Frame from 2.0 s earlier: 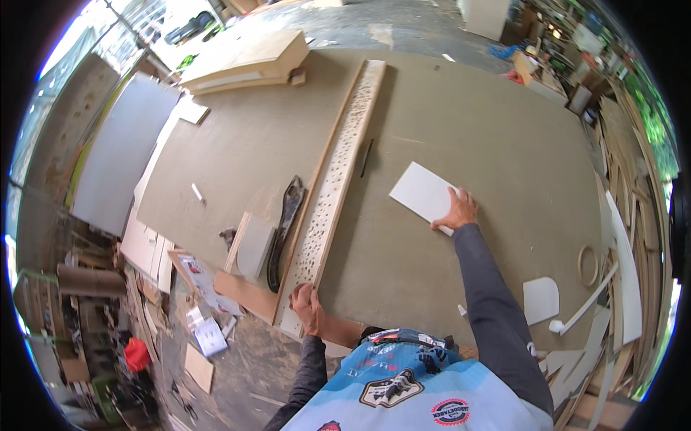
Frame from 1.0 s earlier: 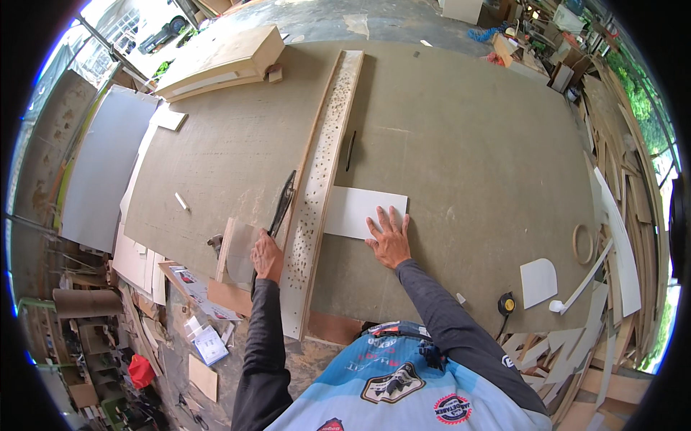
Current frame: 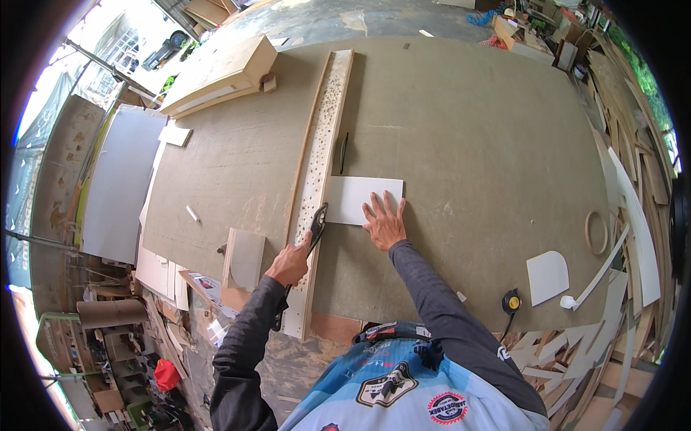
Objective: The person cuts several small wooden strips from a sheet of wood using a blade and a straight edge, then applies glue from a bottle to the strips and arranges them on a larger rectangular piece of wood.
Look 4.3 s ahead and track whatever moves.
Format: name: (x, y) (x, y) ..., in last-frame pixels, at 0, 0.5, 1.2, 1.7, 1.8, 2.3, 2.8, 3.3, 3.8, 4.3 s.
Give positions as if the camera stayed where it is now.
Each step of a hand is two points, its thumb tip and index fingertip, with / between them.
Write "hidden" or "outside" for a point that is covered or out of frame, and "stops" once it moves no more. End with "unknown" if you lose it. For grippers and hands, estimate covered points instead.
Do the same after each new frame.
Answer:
white rectangular board: (364, 200) (365, 192) (366, 180) (369, 167) (369, 163) (376, 150) (427, 192) (426, 191) (425, 191) (359, 213)
black push stick: (307, 248) (307, 238) (308, 219) (313, 201) (313, 196) (317, 180) (341, 128) (341, 118) (353, 133) (297, 235)
thin white strip: hidden hidden hidden hidden hidden (342, 139) (351, 99) (352, 102) (495, 131) (495, 131)
left hand: (297, 263)/(304, 229) (298, 249)/(309, 220) (300, 227)/(311, 201) (305, 209)/(316, 187) (307, 204)/(317, 183) (311, 185)/(321, 168) (339, 133)/(342, 128) (342, 110)/(342, 109) (344, 141)/(358, 119) (286, 255)/(295, 223)

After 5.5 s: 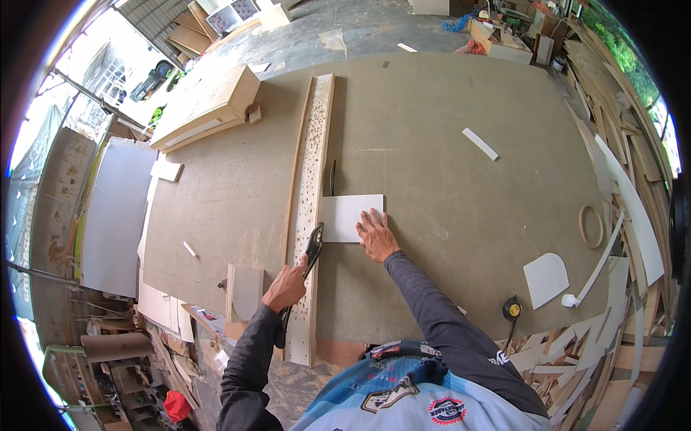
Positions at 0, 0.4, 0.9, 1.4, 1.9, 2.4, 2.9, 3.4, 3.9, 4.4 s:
white rectangular board: (353, 218) (352, 207) (359, 191) (364, 176) (404, 205) (406, 204) (403, 204) (346, 235) (348, 228) (348, 221)
black push stick: (304, 269) (304, 257) (305, 229) (310, 198) (316, 154) (349, 141) (339, 211) (292, 277) (303, 283) (305, 275)
thin white strip: hidden hidden hidden (332, 156) (336, 128) (386, 129) (434, 122) stops
left hand: (296, 285)/(301, 256) (296, 271)/(301, 244) (299, 237)/(306, 218) (305, 202)/(311, 188) (315, 152)/(318, 151) (342, 144)/(353, 132) (327, 227)/(339, 196) (285, 306)/(285, 275) (295, 304)/(298, 273) (295, 293)/(299, 263)

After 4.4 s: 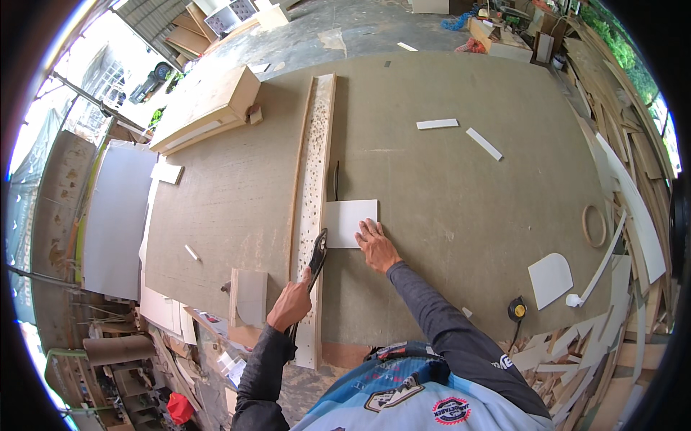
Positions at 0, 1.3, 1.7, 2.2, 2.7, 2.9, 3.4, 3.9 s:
white rectangular board: (352, 223) (352, 186) (358, 176) (403, 209) (401, 210) (401, 209) (392, 213) (346, 242)
black push stick: (310, 278) (311, 231) (313, 206) (329, 161) (345, 142) (338, 146) (295, 236) (296, 286)
thin white strip: hidden hidden (333, 161) (342, 125) (383, 133) (427, 130) stops
left hand: (300, 296)/(304, 267) (304, 241)/(311, 217) (307, 213)/(312, 204) (327, 163)/(330, 161) (337, 147)/(348, 140) (332, 154)/(341, 134) (284, 259)/(289, 230) (289, 312)/(289, 283)
right hand: (365, 248)/(358, 233) (365, 207)/(358, 195) (367, 195)/(360, 184) (413, 238)/(410, 221) (412, 238)/(409, 223) (410, 238)/(411, 217) (409, 241)/(405, 198) (360, 266)/(360, 244)

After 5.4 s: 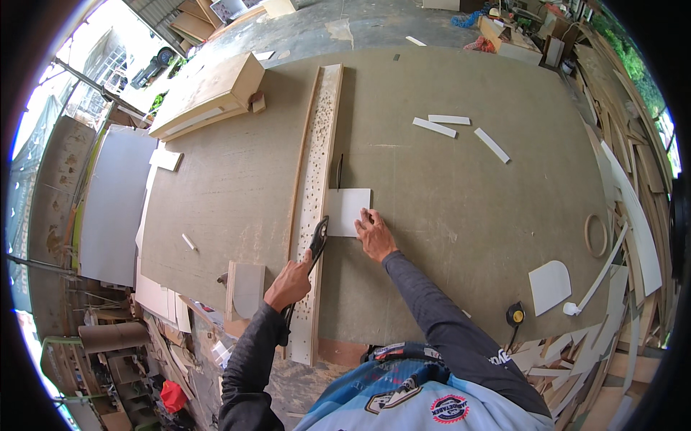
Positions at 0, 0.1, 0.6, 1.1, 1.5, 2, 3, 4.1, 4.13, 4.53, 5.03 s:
white rectangular board: (349, 212) (349, 208) (351, 188) (351, 176) (367, 166) (369, 170) (376, 172) (344, 230) (343, 229) (344, 227) (343, 222)
black push stick: (309, 264) (310, 257) (313, 231) (313, 217) (315, 195) (329, 149) (350, 124) (304, 287) (303, 288) (309, 284) (310, 273)
thin white strip: hidden hidden hidden (335, 171) (338, 151) (417, 126) stops
left hand: (300, 280)/(305, 251) (301, 275)/(305, 247) (304, 248)/(308, 225) (306, 228)/(309, 212) (310, 203)/(314, 196) (326, 151)/(331, 149) (345, 131)/(353, 112) (299, 313)/(296, 281) (298, 313)/(296, 281) (300, 308)/(301, 276) (303, 291)/(305, 261)
right hand: (360, 233)/(357, 220) (360, 230)/(358, 216) (361, 207)/(359, 196) (359, 197)/(359, 184) (377, 188)/(376, 175) (392, 201)/(395, 177) (389, 196)/(386, 160) (355, 256)/(358, 241) (355, 256)/(358, 240) (356, 254)/(357, 240) (355, 248)/(356, 235)

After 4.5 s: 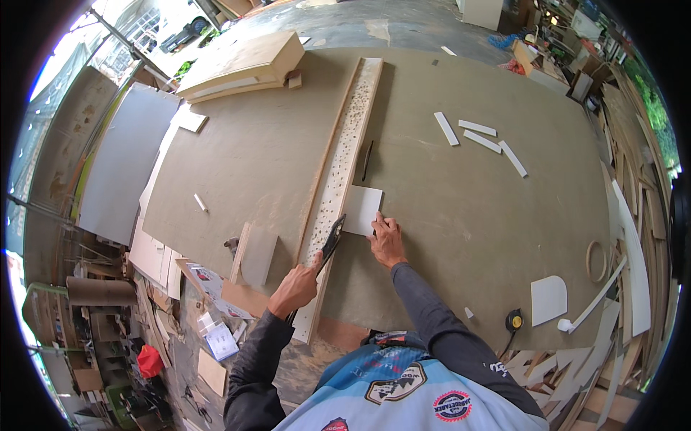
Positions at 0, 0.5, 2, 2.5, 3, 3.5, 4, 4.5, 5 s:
white rectangular board: (363, 210) (362, 205) (372, 163) (400, 147) (397, 147) (433, 170) (369, 220) (355, 216) (359, 202)
black push stick: (322, 259) (325, 247) (338, 193) (347, 164) (352, 125) (403, 120) (340, 165) (304, 245) (319, 244)
thin white strip: hidden hidden hidden (372, 130) (377, 108) (438, 120) (446, 116) stops
left hand: (309, 281)/(315, 249) (315, 264)/(322, 235) (332, 200)/(336, 192) (343, 165)/(345, 165) (350, 125)/(354, 128) (392, 121)/(403, 110) (334, 177)/(337, 152) (300, 261)/(298, 235) (306, 269)/(313, 237)
right hand: (369, 239)/(373, 225) (369, 233)/(372, 221) (379, 186)/(383, 178) (405, 168)/(408, 162) (388, 169)/(401, 160) (421, 194)/(439, 181) (360, 248)/(377, 230) (359, 243)/(360, 229) (365, 228)/(366, 217)

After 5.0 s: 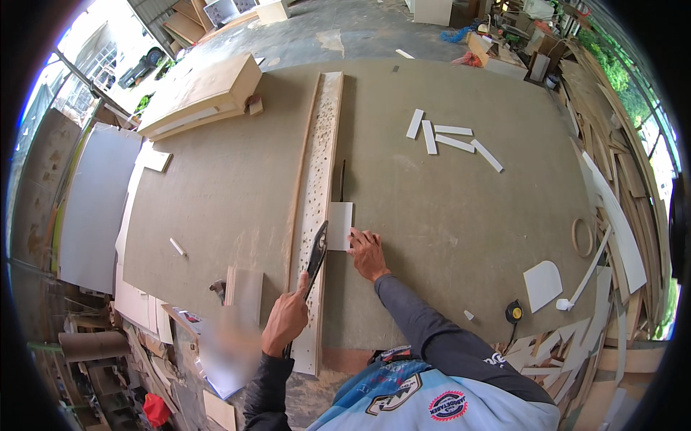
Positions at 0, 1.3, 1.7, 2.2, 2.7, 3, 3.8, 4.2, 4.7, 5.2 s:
white rectangular board: (340, 225) (339, 205) (342, 191) (349, 179) (376, 156) (378, 153) (442, 219) (438, 222) (440, 224) (333, 246)
black push stick: (309, 277) (315, 250) (318, 232) (319, 217) (322, 174) (322, 148) (340, 131) (336, 144) (353, 139) (298, 299)
thin white strip: hidden hidden hidden (343, 167) (346, 134) (350, 118) (350, 118) (347, 122) (400, 127) (400, 127)
left hand: (300, 305)/(301, 271) (308, 262)/(311, 242) (313, 243)/(314, 229) (313, 225)/(316, 217) (319, 174)/(323, 173) (319, 151)/(323, 153) (343, 137)/(342, 137) (338, 146)/(338, 145) (352, 135)/(355, 119) (292, 319)/(289, 287)
right hand: (350, 250)/(349, 238) (350, 228)/(349, 215) (351, 214)/(350, 202) (351, 201)/(351, 188) (380, 174)/(384, 164) (377, 175)/(383, 168) (439, 239)/(447, 230) (434, 243)/(444, 232) (436, 242)/(446, 232) (330, 270)/(339, 255)

